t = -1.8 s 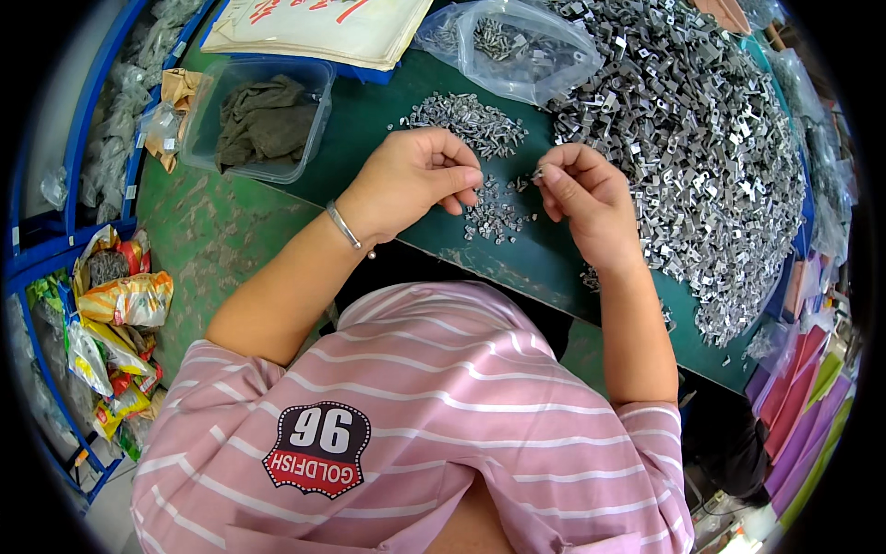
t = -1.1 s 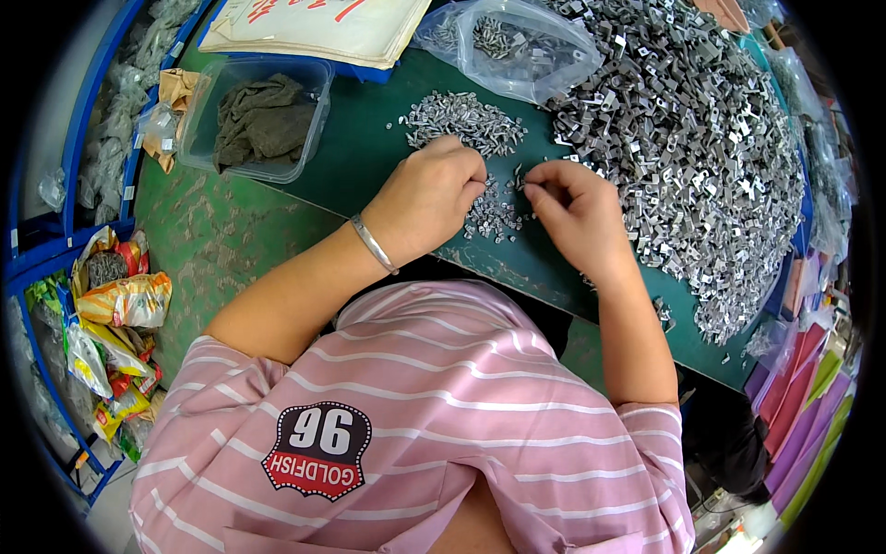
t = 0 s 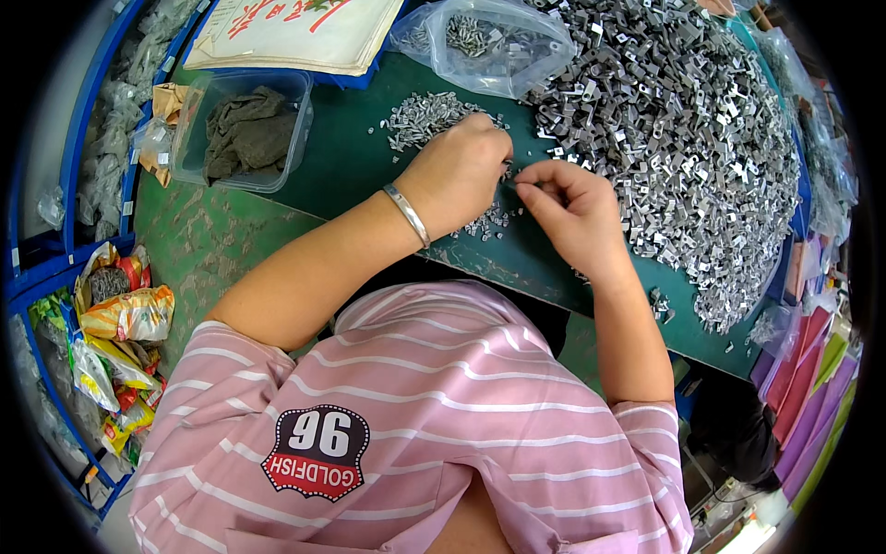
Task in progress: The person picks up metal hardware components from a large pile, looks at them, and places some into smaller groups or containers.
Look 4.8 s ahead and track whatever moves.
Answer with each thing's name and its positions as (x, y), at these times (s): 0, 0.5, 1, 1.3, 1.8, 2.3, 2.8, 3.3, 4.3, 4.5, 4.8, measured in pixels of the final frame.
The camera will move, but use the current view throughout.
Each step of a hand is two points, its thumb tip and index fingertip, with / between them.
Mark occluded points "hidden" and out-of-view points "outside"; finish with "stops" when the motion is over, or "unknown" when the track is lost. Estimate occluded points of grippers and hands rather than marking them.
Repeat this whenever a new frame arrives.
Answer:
handful of small metal pins and clips: hidden hidden hidden (415, 172) (400, 171) hidden hidden hidden hidden (417, 165) (428, 205)
left hand: (499, 159)/(502, 151) (460, 171)/(463, 158) (429, 170)/(441, 162) (415, 176)/(435, 169) (406, 175)/(427, 155) (397, 174)/(418, 150) (414, 175)/(427, 151) (427, 171)/(427, 161) (453, 184)/(456, 177) (446, 176)/(447, 172) (418, 178)/(447, 183)
right hand: (524, 189)/(523, 182) (513, 183)/(517, 178) (515, 188)/(519, 182) (522, 193)/(519, 180) (536, 194)/(514, 182) (527, 172)/(511, 149) (521, 188)/(523, 186) (510, 204)/(506, 207) (533, 173)/(525, 171) (512, 177)/(508, 166) (475, 183)/(468, 176)

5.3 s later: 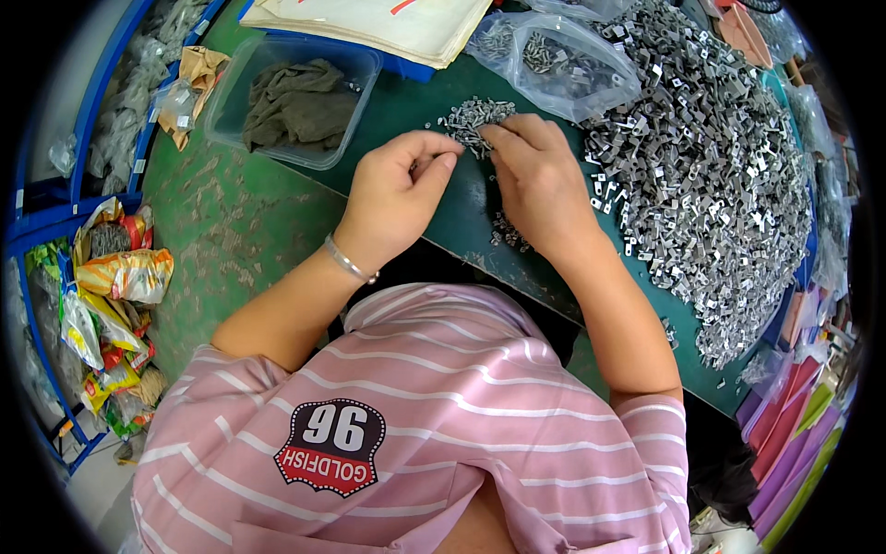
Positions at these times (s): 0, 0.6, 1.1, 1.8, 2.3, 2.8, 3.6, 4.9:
left hand: (449, 163)/(455, 157) (438, 177)/(442, 167) (443, 174)/(443, 164) (458, 168)/(458, 160) (441, 171)/(454, 158) (434, 166)/(437, 152) (438, 164)/(442, 163) (456, 186)/(453, 179)
right hand: (504, 162)/(492, 141) (511, 188)/(507, 178) (484, 170)/(484, 165) (640, 280)/(640, 272) (569, 240)/(571, 232) (516, 180)/(515, 175) (486, 164)/(490, 157) (497, 178)/(494, 169)

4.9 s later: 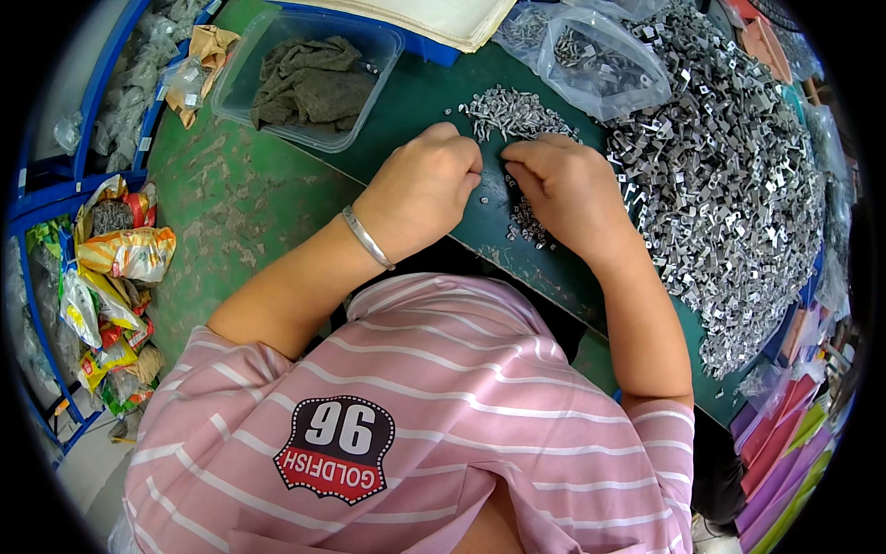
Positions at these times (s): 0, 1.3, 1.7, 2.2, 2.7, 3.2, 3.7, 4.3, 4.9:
handful of small metal pins and clips: hidden (454, 157) (485, 178) (430, 201) (428, 195) (427, 190) (426, 184) (422, 169) (419, 155)
left hand: (474, 176)/(471, 168) (485, 165)/(488, 161) (477, 144)/(515, 152) (436, 169)/(460, 167) (460, 164)/(458, 148) (461, 164)/(456, 153) (447, 159)/(455, 151) (456, 162)/(455, 153) (453, 150)/(453, 159)
right hand: (517, 170)/(514, 160) (524, 186)/(522, 171) (534, 164)/(515, 155) (498, 171)/(467, 146) (511, 164)/(506, 153) (496, 175)/(494, 164) (513, 162)/(513, 156) (486, 174)/(481, 165) (518, 156)/(510, 144)

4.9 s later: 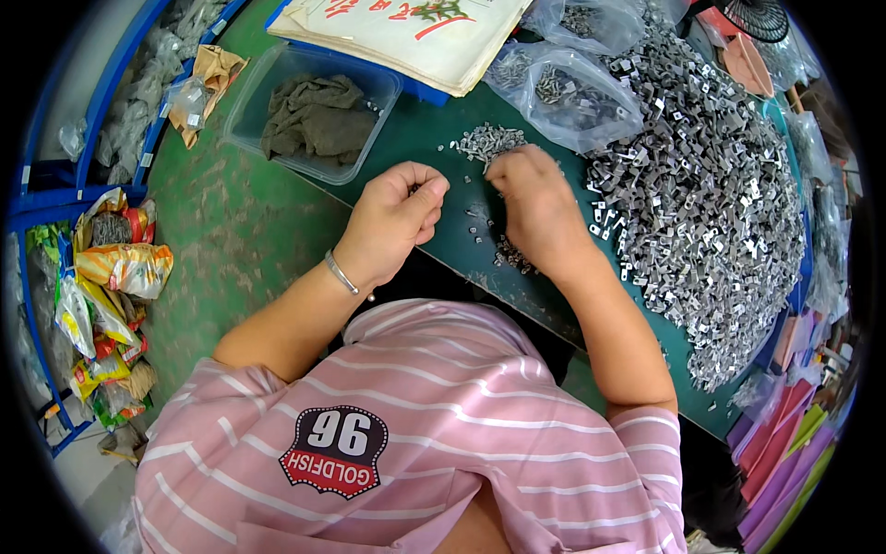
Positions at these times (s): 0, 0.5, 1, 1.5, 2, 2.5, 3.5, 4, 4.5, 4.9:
handful of small metal pins and clips: (414, 188) (454, 207) (522, 202) hidden hidden hidden hidden hidden hidden hidden
left hand: (445, 184)/(446, 191) (480, 218)/(482, 212) (520, 169)/(547, 170) (572, 54)/(575, 43) (544, 163)/(551, 148) (467, 262)/(486, 226) outside outside (545, 348)/(560, 340) (551, 310)/(556, 306)
right hand: (504, 188)/(497, 177) (552, 179)/(538, 172) (583, 221)/(575, 205) (618, 268)/(616, 261) (553, 262)/(556, 252) (624, 312)/(629, 307) (551, 291)/(539, 268) (560, 244)/(563, 236) (571, 308)/(598, 320) (561, 313)/(581, 328)

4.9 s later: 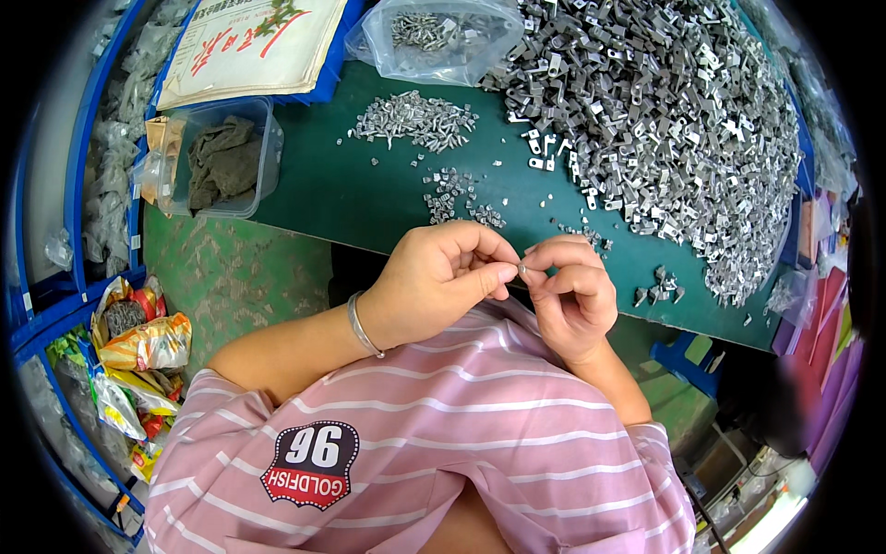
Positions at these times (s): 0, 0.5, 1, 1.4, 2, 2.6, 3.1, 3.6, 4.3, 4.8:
small bunch of metal fasteners: hidden hidden hidden hidden hidden (467, 298) (484, 297) (479, 302) stops
left hand: (506, 268)/(513, 262) (503, 262)/(508, 261) (483, 264)/(485, 261) (447, 251)/(459, 243) (477, 252)/(483, 252) (470, 272)/(503, 283) (483, 271)/(519, 274) (486, 283)/(513, 287) (492, 289)/(521, 293) (491, 290)/(522, 294)
right hand: (522, 268)/(546, 280) (516, 263)/(519, 253) (523, 255)/(520, 239) (513, 235)/(515, 225) (511, 253)/(517, 242) (524, 272)/(509, 249) (543, 256)/(545, 248) (529, 259)/(528, 251) (545, 251)/(553, 256) (508, 152)/(504, 141)

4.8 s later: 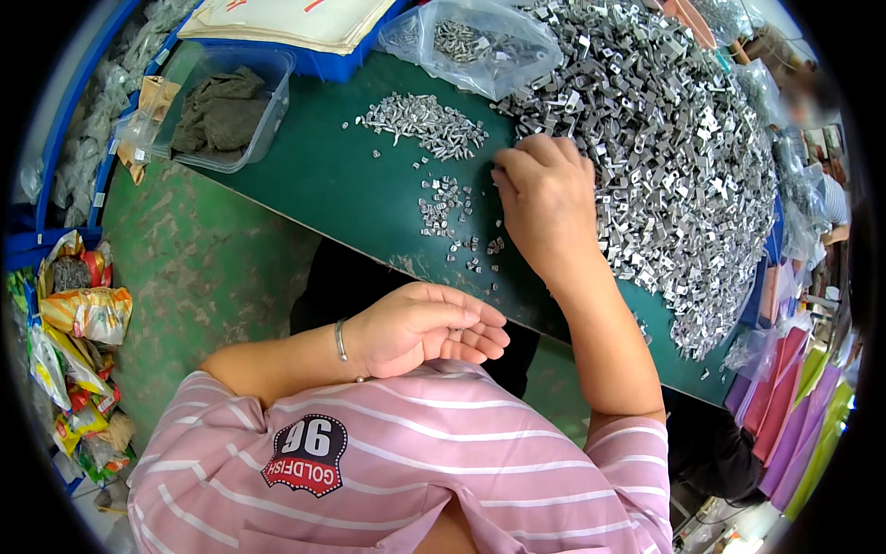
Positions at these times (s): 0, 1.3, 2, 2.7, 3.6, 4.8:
left hand: (469, 314)/(498, 323) (459, 303)/(497, 305) (457, 300)/(490, 305) (455, 305)/(485, 313) (456, 300)/(489, 311) (397, 300)/(396, 295)
right hand: (509, 178)/(508, 165) (509, 290)/(543, 264) (515, 295)/(553, 272) (503, 311)/(504, 296) (488, 317)/(503, 309) (509, 312)/(510, 310)

